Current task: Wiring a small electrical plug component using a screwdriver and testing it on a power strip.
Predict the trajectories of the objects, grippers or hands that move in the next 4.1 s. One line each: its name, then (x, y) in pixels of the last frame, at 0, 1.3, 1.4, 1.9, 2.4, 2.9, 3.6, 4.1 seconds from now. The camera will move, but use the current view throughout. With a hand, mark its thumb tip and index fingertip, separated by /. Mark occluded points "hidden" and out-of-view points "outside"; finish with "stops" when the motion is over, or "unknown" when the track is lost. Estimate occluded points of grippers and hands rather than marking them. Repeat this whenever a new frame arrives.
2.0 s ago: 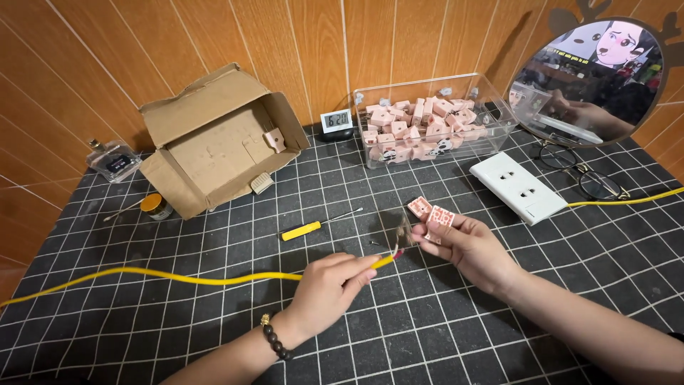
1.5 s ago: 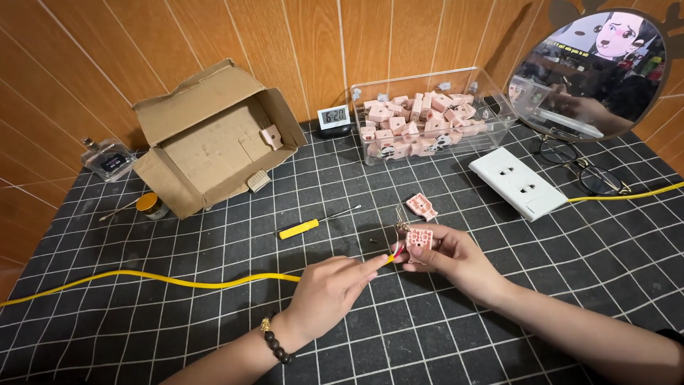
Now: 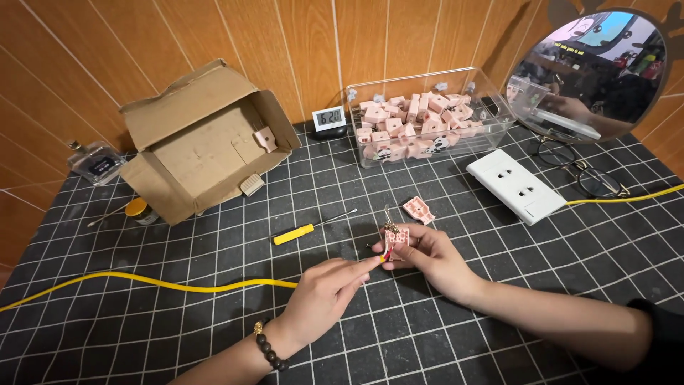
yellow cable with plug prongs: (195, 289) (200, 298) (200, 298) (202, 308) (204, 297) (209, 295) (214, 300) (222, 302)
pink plug casing half: (397, 240) (395, 243) (395, 243) (397, 243) (398, 245) (399, 250) (393, 263) (388, 270)
left hand: (364, 280)/(379, 258) (358, 283)/(376, 264) (358, 283)/(376, 265) (367, 292)/(386, 272) (387, 309)/(393, 273) (391, 235)/(393, 226) (391, 245)/(391, 243) (402, 222)/(423, 208)
right hand: (394, 245)/(379, 236) (394, 249)/(378, 235) (393, 248)/(378, 236) (399, 241)/(378, 237) (399, 239)/(378, 239) (393, 236)/(374, 248) (382, 253)/(373, 266) (383, 268)/(371, 275)

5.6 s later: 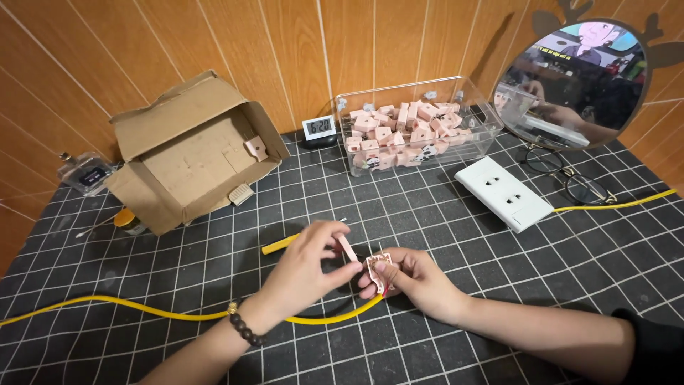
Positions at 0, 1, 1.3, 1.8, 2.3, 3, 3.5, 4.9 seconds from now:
yellow cable with plug prongs: (197, 318) (191, 312) (192, 311) (189, 309) (182, 297) (176, 304) (185, 302) (182, 309)
pink plug casing half: (381, 271) (384, 271) (382, 268) (379, 264) (370, 375) (369, 322) (379, 262) (362, 268)
pink plug casing half: (346, 247) (378, 267) (378, 265) (378, 261) (370, 378) (369, 327) (379, 264) (362, 266)
left hand: (358, 268)/(351, 233) (376, 289)/(384, 262) (373, 286)/(383, 258) (374, 288)/(382, 261) (351, 268)/(362, 249) (352, 272)/(355, 261) (368, 275)/(369, 269) (364, 270)/(361, 246)
right hand: (377, 266)/(363, 272) (380, 265)/(362, 262) (383, 271)/(361, 258) (377, 276)/(363, 261) (378, 361)/(350, 352) (369, 338)/(352, 311) (374, 279)/(361, 260) (426, 258)/(430, 259)

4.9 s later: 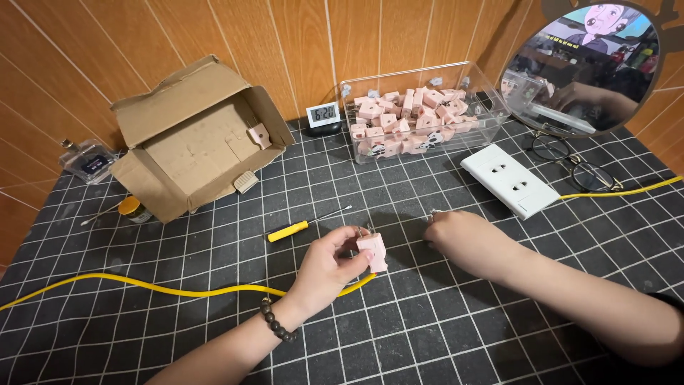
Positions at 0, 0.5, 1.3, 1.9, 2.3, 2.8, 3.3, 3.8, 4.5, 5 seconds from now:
pink plug casing half: (372, 253) (382, 261) (380, 251) (397, 243) (399, 233) (397, 235) (395, 236) stops
pink plug casing half: (372, 251) (382, 259) (380, 250) (397, 245) (399, 236) (397, 237) (395, 238) stops
yellow-handled screwdriver: (300, 226) (300, 226) (300, 226) (306, 224) (322, 206) (353, 260) (361, 262) (359, 261) (358, 262) (365, 259)
left hand: (373, 255)/(370, 232) (380, 265)/(381, 241) (379, 259)/(380, 237) (306, 235)/(316, 209) (324, 214)/(325, 197) (362, 265)/(347, 261) (360, 274)/(358, 276) (362, 277)/(357, 275) (374, 280)/(358, 261) (374, 282)/(360, 256)
right hand: (433, 244)/(438, 245) (399, 248)/(393, 247) (389, 273)/(377, 253) (397, 255)/(397, 248) (396, 244)/(400, 240) (398, 248)/(398, 241) (394, 252)/(397, 244) stops

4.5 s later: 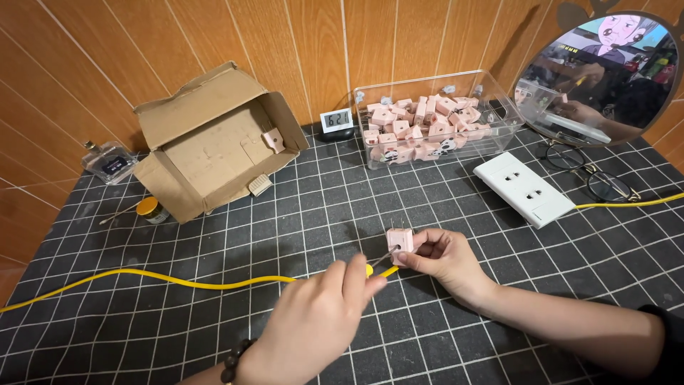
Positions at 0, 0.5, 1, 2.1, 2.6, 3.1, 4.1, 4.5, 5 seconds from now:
yellow cable with plug prongs: (203, 286) (204, 284) (204, 286) (196, 290) (171, 306) (171, 306) (171, 306) (171, 306) (180, 291)
pink plug casing half: (400, 244) (399, 244) (398, 244) (394, 259) (396, 259) (396, 259) (396, 259) (391, 271) (390, 282)
pink plug casing half: (400, 246) (399, 246) (398, 246) (394, 262) (396, 261) (396, 261) (396, 261) (391, 273) (390, 284)
yellow-handled screwdriver: (368, 269) (374, 266) (373, 266) (322, 231) (313, 233) stops
left hand: (383, 287)/(366, 268) (382, 289)/(368, 263) (366, 279)/(368, 273) (323, 219)/(323, 201) (250, 75)/(252, 63) (249, 52)/(258, 40) outside (430, 364)/(435, 360) (403, 299)/(399, 262)
right hand: (399, 260)/(402, 252) (400, 260)/(401, 250) (399, 259)/(400, 250) (383, 268)/(399, 254) outside outside (372, 133)/(365, 118) (405, 273)/(374, 262) (403, 275)/(389, 249)

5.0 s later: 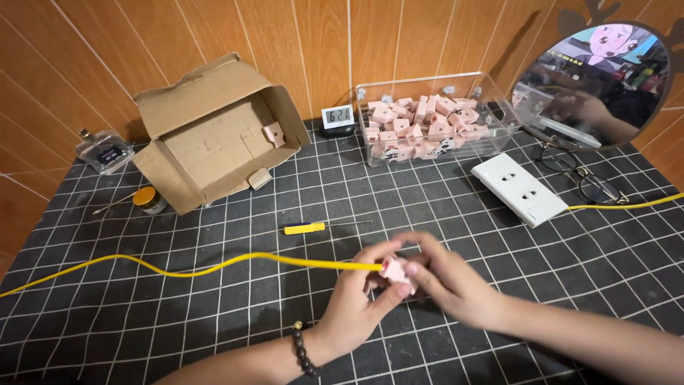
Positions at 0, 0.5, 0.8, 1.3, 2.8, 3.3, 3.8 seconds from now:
yellow cable with plug prongs: (201, 273) (194, 271) (187, 275) (202, 296) (202, 286) stops
pink plug casing half: (397, 272) (400, 266) (382, 261) (383, 263) stops
pink plug casing half: (397, 274) (400, 268) (382, 263) (383, 264) stops
white power strip: (518, 189) (514, 188) (453, 220) (403, 286) (407, 269) stops
left hand: (409, 288)/(405, 253) (393, 277)/(397, 250) (386, 269)/(378, 244) (402, 273)/(382, 259) (388, 309)/(375, 234) stops
right hand: (408, 266)/(395, 241) (504, 217)/(542, 198) (471, 259)/(473, 217) (424, 316)/(397, 252) unknown

